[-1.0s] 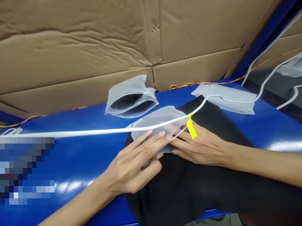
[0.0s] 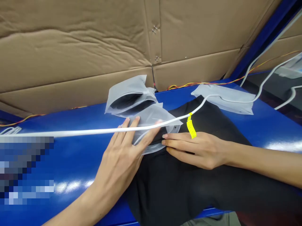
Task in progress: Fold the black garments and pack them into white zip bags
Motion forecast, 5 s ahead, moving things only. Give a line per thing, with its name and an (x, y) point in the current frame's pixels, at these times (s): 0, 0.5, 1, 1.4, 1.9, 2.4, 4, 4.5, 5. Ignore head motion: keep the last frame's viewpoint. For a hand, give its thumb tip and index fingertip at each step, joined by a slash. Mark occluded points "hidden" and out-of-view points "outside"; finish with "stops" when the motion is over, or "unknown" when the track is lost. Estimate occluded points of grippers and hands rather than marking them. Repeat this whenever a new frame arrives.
white zip bag: (152, 126) (126, 122) (117, 130) (99, 134) (82, 138) (85, 135) stops
small folded black garment: (155, 138) (127, 130) hidden hidden hidden (96, 140) stops
black garment with orange logo: (191, 173) (191, 173) (191, 173) (191, 173) (191, 173) (182, 162) (175, 161) (179, 144) (174, 141)
left hand: (134, 142)/(158, 121) (105, 133)/(114, 124) (120, 138)/(143, 122) (112, 133)/(115, 115) (128, 126)/(123, 119) (157, 216)/(149, 214) (124, 209)/(122, 206) (133, 122)/(126, 128) (142, 141)/(139, 134)
right hand: (179, 154)/(169, 153) (181, 152)/(172, 154) (179, 150)/(171, 151) (178, 150)/(171, 151) (179, 149)/(170, 149) (191, 174)/(196, 172) unknown

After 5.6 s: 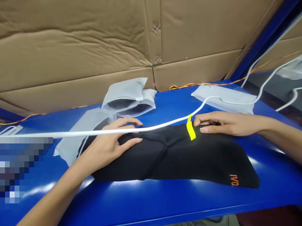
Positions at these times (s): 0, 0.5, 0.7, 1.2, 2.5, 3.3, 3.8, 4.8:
black garment with orange logo: (174, 154) (174, 153) (172, 149) (175, 148) (171, 162) (162, 150) (163, 149) (168, 148)
left hand: (143, 138)/(141, 134) (140, 131)/(137, 133) (140, 132)/(139, 129) (147, 165)/(158, 142) (167, 189)/(174, 150) (147, 137)/(155, 135) (148, 136)/(133, 107) (152, 168)/(170, 150)
right hand: (199, 132)/(199, 133) (194, 124)/(192, 127) (192, 124)/(192, 123) (193, 118)/(192, 121) (200, 171)/(168, 131) (190, 137)/(173, 128) (192, 137)/(168, 134) (190, 138)/(177, 136)

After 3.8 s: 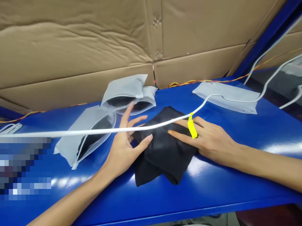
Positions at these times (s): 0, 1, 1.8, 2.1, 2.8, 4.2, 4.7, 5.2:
black garment with orange logo: (163, 148) (168, 147) (174, 143) (178, 141) (176, 149) (171, 147) (179, 168) (177, 162)
white zip bag: (227, 97) (227, 97) (227, 97) (227, 97) (227, 97) (225, 98) (186, 111) (179, 114)
left hand: (148, 134)/(132, 104) (152, 167)/(171, 148) (164, 175)/(176, 152) (168, 180)/(176, 152) (165, 161)/(175, 139) (158, 160)/(175, 140) (169, 197)/(183, 159) (174, 184)/(172, 145)
right hand: (192, 135)/(168, 132) (191, 136)/(177, 135) (187, 134)/(190, 124) (187, 137)/(189, 124) (188, 158)/(176, 159) (192, 109)/(195, 98) (184, 136)/(170, 129) (209, 204)/(174, 156)

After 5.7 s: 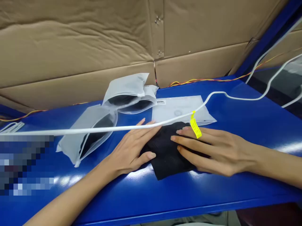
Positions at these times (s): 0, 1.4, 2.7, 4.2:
black garment with orange logo: (172, 151) (173, 165) (172, 157) (173, 150)
white zip bag: (181, 112) (165, 117) (162, 113) (170, 116)
left hand: (155, 159)/(163, 126) (148, 136)/(152, 132) (147, 141)/(157, 139) (150, 140)/(155, 139)
right hand: (190, 159)/(180, 152) (195, 163)/(179, 161) (191, 150)/(170, 143) (196, 139)/(175, 129)

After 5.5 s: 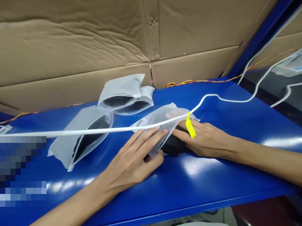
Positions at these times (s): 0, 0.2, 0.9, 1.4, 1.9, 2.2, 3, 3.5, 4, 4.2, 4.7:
black garment with orange logo: (172, 142) (172, 140) (169, 136) (170, 136) (165, 136) (169, 137) (205, 94) (211, 96) (211, 96) (211, 96) (205, 96)
white zip bag: (161, 124) (163, 126) (162, 125) (164, 127) (164, 129) (168, 130) (210, 91) (213, 92) stops
left hand: (158, 150)/(171, 134) (161, 155)/(179, 143) (156, 147)/(167, 129) (147, 147)/(164, 143) (146, 146)/(163, 134) (150, 148)/(166, 138) (154, 150)/(163, 132) stops
right hand: (184, 136)/(166, 129) (184, 133)/(170, 129) (178, 142)/(164, 137) (179, 151)/(172, 141) (185, 148)/(174, 150) (182, 145)/(168, 144) (210, 99)/(204, 83) (179, 152)/(166, 131) (180, 150)/(167, 132) (181, 144)/(168, 128) (203, 98)/(201, 84)

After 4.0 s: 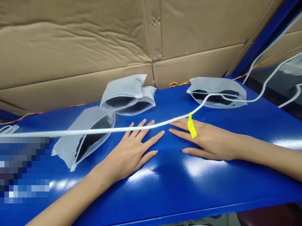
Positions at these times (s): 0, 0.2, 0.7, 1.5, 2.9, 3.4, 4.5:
black garment with orange logo: (215, 96) (215, 96) (208, 96) (179, 129) (177, 154) (191, 192) (171, 176)
white zip bag: (217, 92) (217, 92) (216, 93) (183, 117) (167, 133) (164, 130) (195, 103)
left hand: (156, 153)/(165, 134) (156, 153)/(165, 133) (156, 153)/(165, 134) (162, 157)/(158, 119) (158, 157)/(165, 129) (156, 162)/(157, 127) (147, 157)/(177, 156)
right hand: (183, 151)/(169, 133) (183, 146)/(170, 129) (206, 98)/(205, 84) (190, 132)/(171, 123) (192, 143)/(181, 146) (196, 171)/(182, 180) (193, 123)/(192, 116)

